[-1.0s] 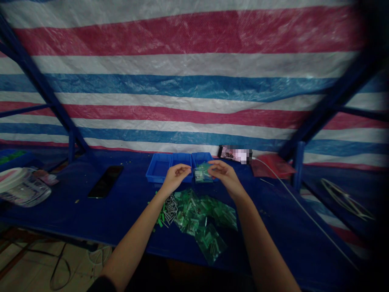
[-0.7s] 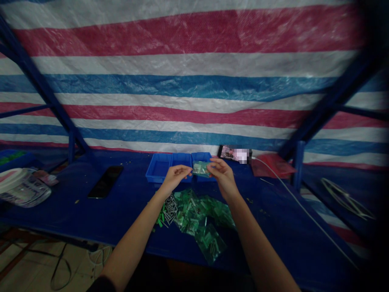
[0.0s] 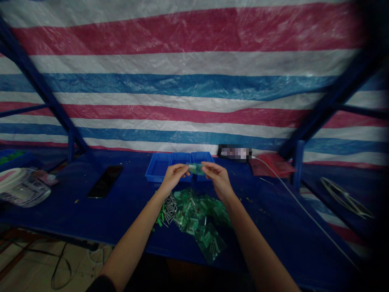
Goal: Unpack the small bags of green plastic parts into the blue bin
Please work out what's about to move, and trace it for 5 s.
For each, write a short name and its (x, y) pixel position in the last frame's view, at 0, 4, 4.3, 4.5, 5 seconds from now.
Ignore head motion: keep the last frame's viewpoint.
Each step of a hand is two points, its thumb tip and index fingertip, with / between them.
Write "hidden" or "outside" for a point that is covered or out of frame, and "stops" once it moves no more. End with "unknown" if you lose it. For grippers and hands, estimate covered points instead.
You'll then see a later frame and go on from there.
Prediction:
small bag of green plastic parts: (195, 169) (205, 167) stops
small bag of green plastic parts: hidden (181, 196) (183, 189) (189, 182) (193, 171)
right hand: (201, 168)/(200, 164) (184, 199)/(184, 188) (187, 188)/(189, 186) (190, 181)/(194, 181) (198, 170)/(199, 170)

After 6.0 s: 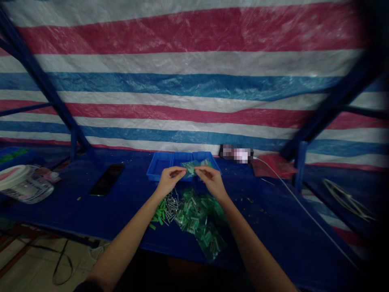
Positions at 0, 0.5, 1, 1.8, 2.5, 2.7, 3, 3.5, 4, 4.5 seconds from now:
small bag of green plastic parts: (190, 170) (198, 167) (221, 162) (211, 166) (210, 167) (210, 167) (210, 167) (210, 167) hidden hidden
small bag of green plastic parts: hidden hidden hidden hidden hidden hidden (190, 197) (191, 195) (198, 169) (192, 169)
left hand: (185, 171)/(187, 170) (187, 172)/(187, 170) (188, 174)/(189, 172) (189, 175)/(190, 173) (189, 176)/(190, 173) (189, 176)/(190, 173) (189, 176)/(190, 174) (190, 177)/(191, 174) (194, 179)/(193, 178) (187, 170)/(185, 171)
right hand: (196, 170)/(193, 169) (205, 166)/(203, 163) (228, 161)/(226, 159) (215, 167)/(216, 160) (189, 195)/(191, 188) (189, 192)/(190, 186) (192, 189)/(189, 187) (196, 186)/(195, 187) (207, 168)/(206, 170) (198, 173)/(199, 165)

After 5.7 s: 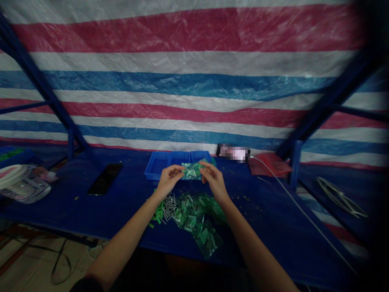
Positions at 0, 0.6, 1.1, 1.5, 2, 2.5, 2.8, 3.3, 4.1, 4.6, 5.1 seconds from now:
small bag of green plastic parts: (191, 171) (212, 164) (214, 156) (208, 165) (204, 166) (204, 166) (204, 166) (204, 166) hidden hidden hidden
small bag of green plastic parts: hidden hidden hidden hidden hidden (186, 203) (186, 203) (187, 199) (192, 174) (192, 170) (191, 170)
right hand: (200, 169)/(198, 163) (220, 160)/(219, 159) (219, 153)/(221, 155) (213, 160)/(213, 160) (210, 161)/(210, 159) (188, 199)/(188, 191) (188, 203)/(187, 192) (189, 196)/(185, 187) (195, 172)/(195, 165) (196, 169)/(196, 167) (196, 170)/(195, 168)

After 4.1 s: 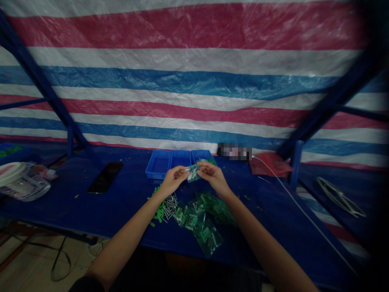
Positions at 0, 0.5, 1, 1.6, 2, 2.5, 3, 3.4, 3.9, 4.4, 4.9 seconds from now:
small bag of green plastic parts: (193, 173) (193, 169) (193, 169) (193, 166) (209, 159) (217, 157) (208, 164) stops
pile of small green bags: (204, 217) (204, 217) (204, 217) (204, 217) (204, 217) (204, 217) (204, 217) (204, 217) (204, 217) (204, 217) (202, 206)
left hand: (190, 173)/(190, 172) (189, 171)/(188, 171) (186, 170)/(187, 170) (187, 173)/(188, 165) (189, 174)/(190, 165) (189, 174)/(190, 166) stops
right hand: (197, 171)/(196, 164) (198, 168)/(197, 166) (198, 169)/(197, 167) (198, 170)/(196, 165) (215, 160)/(214, 156) (225, 159)/(222, 156) (216, 162)/(216, 157) (205, 193)/(205, 189) (204, 197)/(201, 186) (214, 257)/(218, 213) (205, 225)/(206, 197)

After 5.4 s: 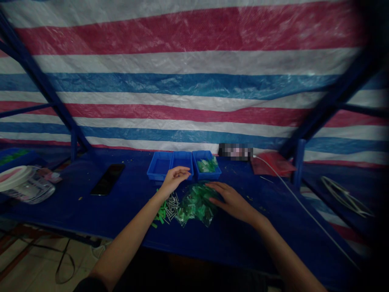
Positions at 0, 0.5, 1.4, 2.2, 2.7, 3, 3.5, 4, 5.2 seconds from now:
small bag of green plastic parts: hidden (206, 194) (198, 165) (193, 163) (196, 164) (201, 163) (200, 150) (198, 155) (206, 165)
left hand: (190, 174)/(190, 169) (190, 174)/(190, 169) (192, 173)/(192, 172) (188, 172)/(189, 165) (191, 181)/(196, 169) (192, 183)/(196, 170) (191, 181)/(195, 176) stops
right hand: (210, 199)/(204, 184) (208, 189)/(204, 185) (205, 162)/(203, 164) (206, 163)/(202, 159) (203, 166)/(203, 161) (207, 160)/(207, 159) (203, 147)/(202, 146) (202, 149)/(202, 149) (208, 199)/(207, 187)

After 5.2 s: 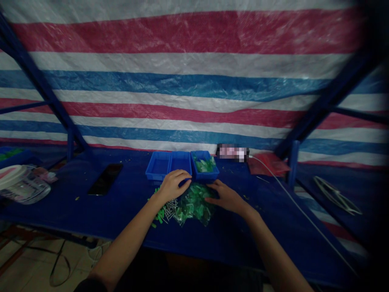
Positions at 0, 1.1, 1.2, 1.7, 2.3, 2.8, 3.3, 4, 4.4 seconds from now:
small bag of green plastic parts: (207, 194) (197, 157) (198, 159) (194, 162) (191, 171) (189, 172) (190, 174) (204, 150) (198, 156)
left hand: (190, 180)/(193, 178) (188, 172)/(190, 171) (186, 169)/(188, 167) (184, 168)/(187, 165) stops
right hand: (206, 199)/(205, 186) (201, 159)/(205, 162) (201, 161)/(204, 165) (195, 167)/(200, 169) (197, 168)/(197, 165) (198, 165)/(195, 162) (193, 168)/(192, 170) (208, 145)/(208, 146) (199, 149)/(200, 149)

